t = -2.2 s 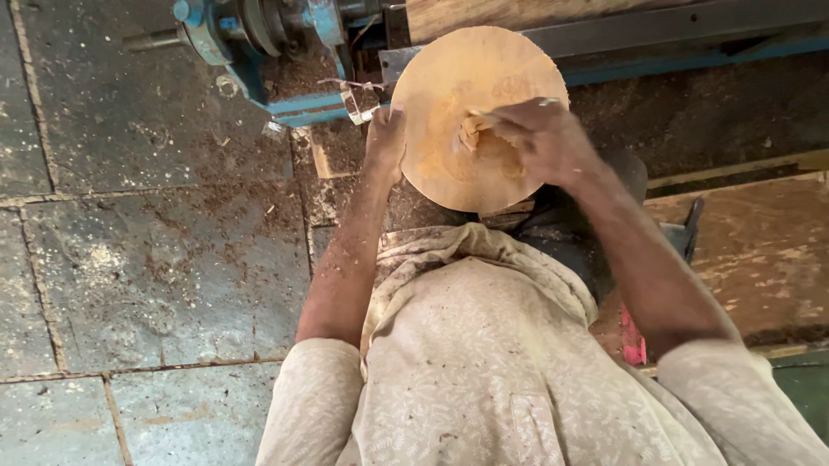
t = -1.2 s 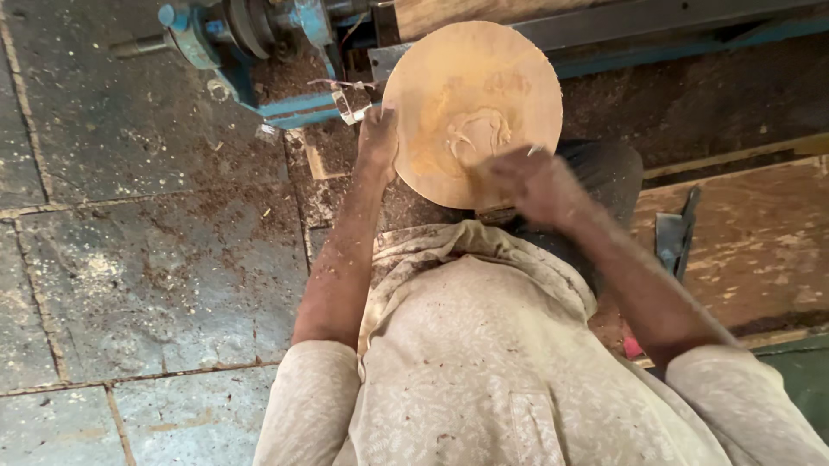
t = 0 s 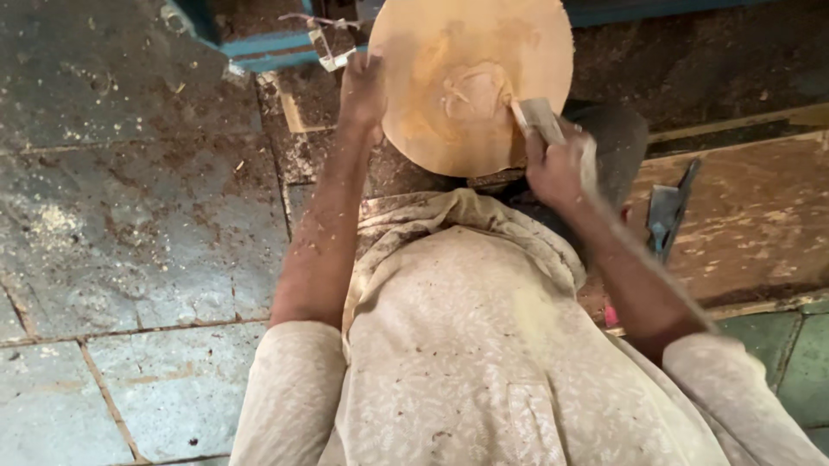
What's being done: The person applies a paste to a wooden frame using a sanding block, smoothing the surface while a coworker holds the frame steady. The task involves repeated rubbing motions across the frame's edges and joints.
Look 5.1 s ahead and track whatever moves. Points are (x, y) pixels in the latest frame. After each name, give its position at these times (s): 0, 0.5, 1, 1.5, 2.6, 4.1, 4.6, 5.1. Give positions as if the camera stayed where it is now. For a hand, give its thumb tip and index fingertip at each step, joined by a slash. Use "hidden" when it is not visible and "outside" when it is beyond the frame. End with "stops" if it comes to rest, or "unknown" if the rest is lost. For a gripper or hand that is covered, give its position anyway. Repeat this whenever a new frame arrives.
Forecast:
flat metal putty scraper: (539, 122) (528, 113) (461, 112) (486, 132) (467, 136) (482, 163) (475, 158) (458, 147)
right hand: (528, 124)/(529, 119) (504, 130)/(505, 115) (456, 131)/(462, 127) (491, 142)/(495, 138) (480, 137)/(457, 120) (502, 165)/(485, 147) (480, 162)/(473, 150) (471, 176)/(458, 139)

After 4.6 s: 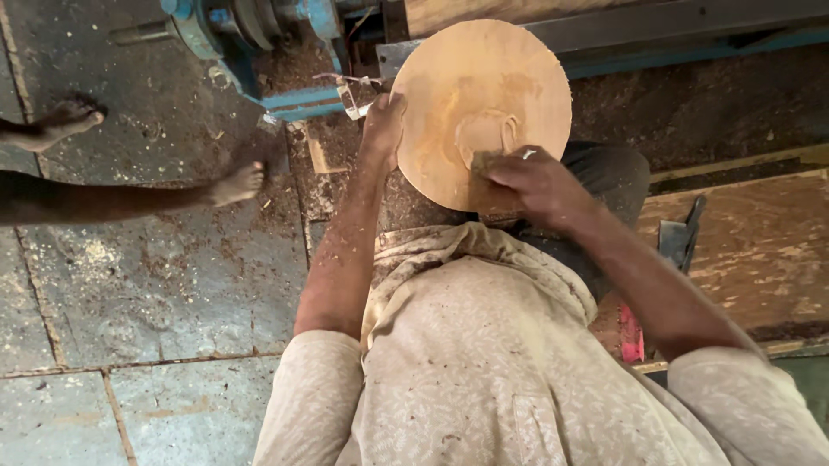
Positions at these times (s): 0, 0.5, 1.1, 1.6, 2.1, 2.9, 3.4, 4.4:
flat metal putty scraper: (492, 181) (476, 174) (480, 172) (487, 185) (499, 169) (527, 104) (530, 152) (489, 124)
round wooden disc with putty: (481, 115) (482, 110) (498, 125) (500, 126) (505, 122) (490, 118) (492, 119) (492, 107)
left hand: (403, 94)/(408, 97) (405, 90)/(415, 95) (426, 87)/(436, 94) (427, 87)/(440, 87) (427, 84)/(433, 94) (411, 93)/(418, 100) (413, 88)/(419, 99) (412, 86)/(417, 95)
right hand: (496, 186)/(490, 174) (488, 201)/(476, 167) (491, 175)/(476, 154) (501, 206)/(501, 189) (512, 186)/(496, 146) (520, 116)/(511, 104) (517, 163)/(505, 151) (484, 140)/(483, 138)

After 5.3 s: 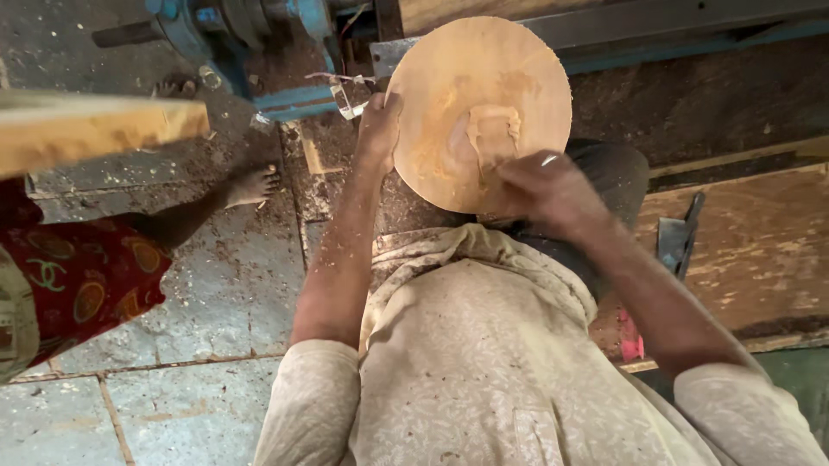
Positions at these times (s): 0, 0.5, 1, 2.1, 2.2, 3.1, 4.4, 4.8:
flat metal putty scraper: (500, 192) (488, 186) (494, 188) (501, 123) (477, 151) (502, 198) (556, 102) (512, 125)
round wooden disc with putty: (479, 115) (475, 119) (474, 116) (474, 115) (474, 113) (475, 114) (467, 139) (467, 139)
left hand: (399, 98)/(405, 103) (397, 94)/(403, 102) (395, 95)/(400, 100) (393, 92)/(399, 96) (394, 90)/(400, 99) (393, 90)/(401, 99) (428, 144)/(429, 136) (501, 153)/(504, 145)
right hand: (515, 190)/(499, 169) (503, 194)/(486, 175) (508, 187)/(496, 174) (509, 136)/(499, 124) (488, 161)/(482, 149) (520, 196)/(503, 184) (590, 128)/(604, 109) (520, 186)/(530, 158)

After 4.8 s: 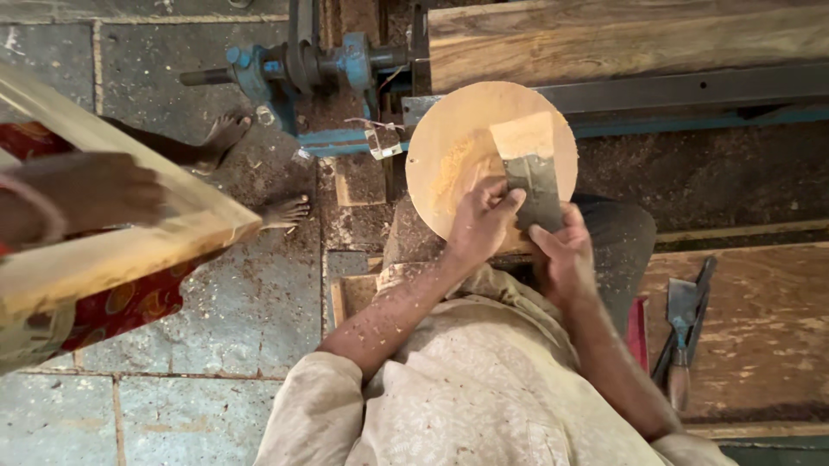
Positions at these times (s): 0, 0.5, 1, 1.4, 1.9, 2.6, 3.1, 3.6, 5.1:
flat metal putty scraper: (531, 171) (564, 172) (606, 188) (589, 186) (498, 162) (564, 47) outside hidden outside
light wooden frame with crossbars: (91, 201) (91, 201) (70, 211) (83, 204) (33, 203) (121, 141) (238, 111) (235, 88) (312, 186)
left hand: (520, 194)/(523, 188) (413, 224)/(405, 215) (179, 200)/(190, 205) (191, 171)/(197, 173) (128, 176)/(155, 142) (242, 109)/(266, 104) (339, 126)/(325, 104) (352, 92)/(324, 67) (400, 149)/(396, 143)
right hand: (534, 226)/(545, 201) (556, 191)/(552, 165) (603, 192)/(585, 184) (585, 196)/(573, 182) (475, 193)/(476, 167) (477, 117)/(607, 61) outside outside outside

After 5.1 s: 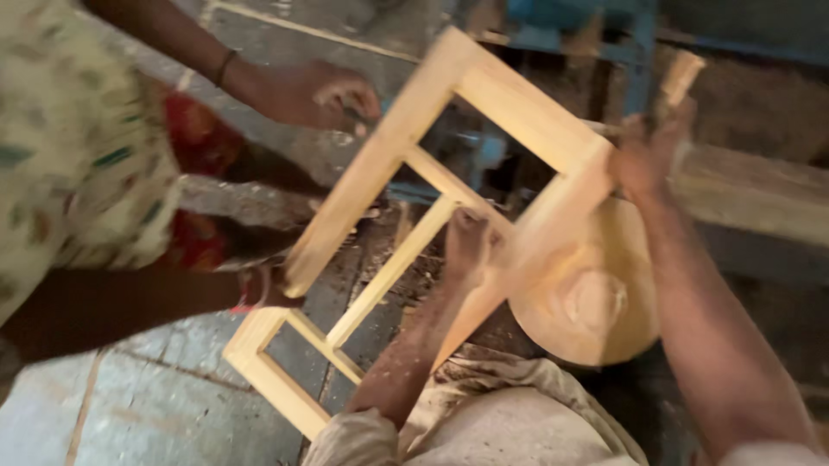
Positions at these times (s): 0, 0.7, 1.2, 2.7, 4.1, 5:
flat metal putty scraper: (674, 91) (676, 254) (741, 277) (751, 296) (604, 207) (589, 208)
light wooden frame with crossbars: (421, 233) (431, 241) (445, 235) hidden (407, 263) (412, 261)
left hand: (490, 216)/(486, 208) (491, 254)/(486, 244) (610, 99)/(583, 52) unknown
right hand: (640, 118)/(689, 98) (715, 237)/(666, 231) (800, 262)/(721, 251) (811, 282)/(727, 261) (616, 227)/(616, 202) (598, 232)/(609, 222)

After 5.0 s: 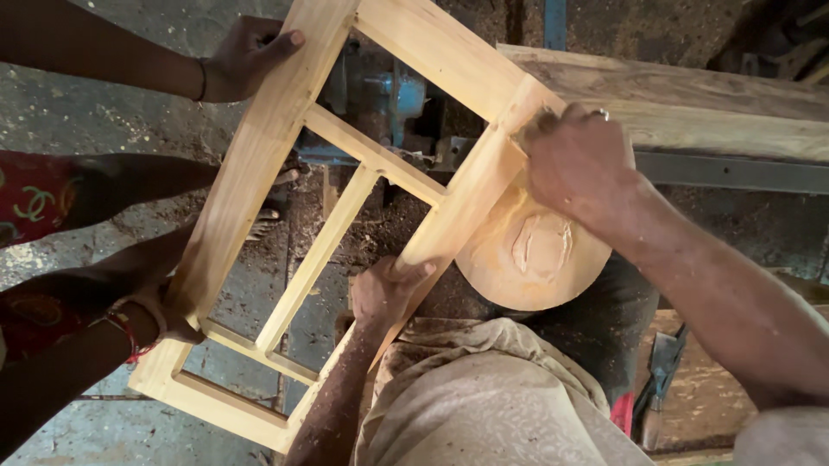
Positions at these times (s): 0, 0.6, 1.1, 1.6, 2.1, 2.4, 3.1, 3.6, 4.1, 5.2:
flat metal putty scraper: (534, 132) (529, 103) (515, 94) (654, 141) (708, 191) (717, 190) (597, 141) (571, 129) (552, 106) (478, 46)
light wooden frame with crossbars: (343, 214) (347, 210) (339, 210) (346, 214) (368, 199) (370, 199) (369, 205) (347, 213) (348, 204) (346, 225)
left hand: (433, 269)/(400, 284) (433, 268)/(401, 278) (432, 266)/(403, 274) (434, 253)/(400, 238) (531, 149)/(530, 59) (543, 112)/(516, 72) (499, 100)/(475, 68) (457, 265)/(421, 246) (454, 258)/(425, 242) (442, 251)/(416, 243)
right hand: (546, 160)/(556, 145) (546, 133)/(549, 123) (536, 107)/(545, 102) (646, 162)/(654, 132) (699, 213)/(709, 176) (705, 214)/(719, 175) (596, 174)/(599, 135) (581, 153)/(590, 120) (557, 140)/(558, 126) (490, 78)/(493, 48)

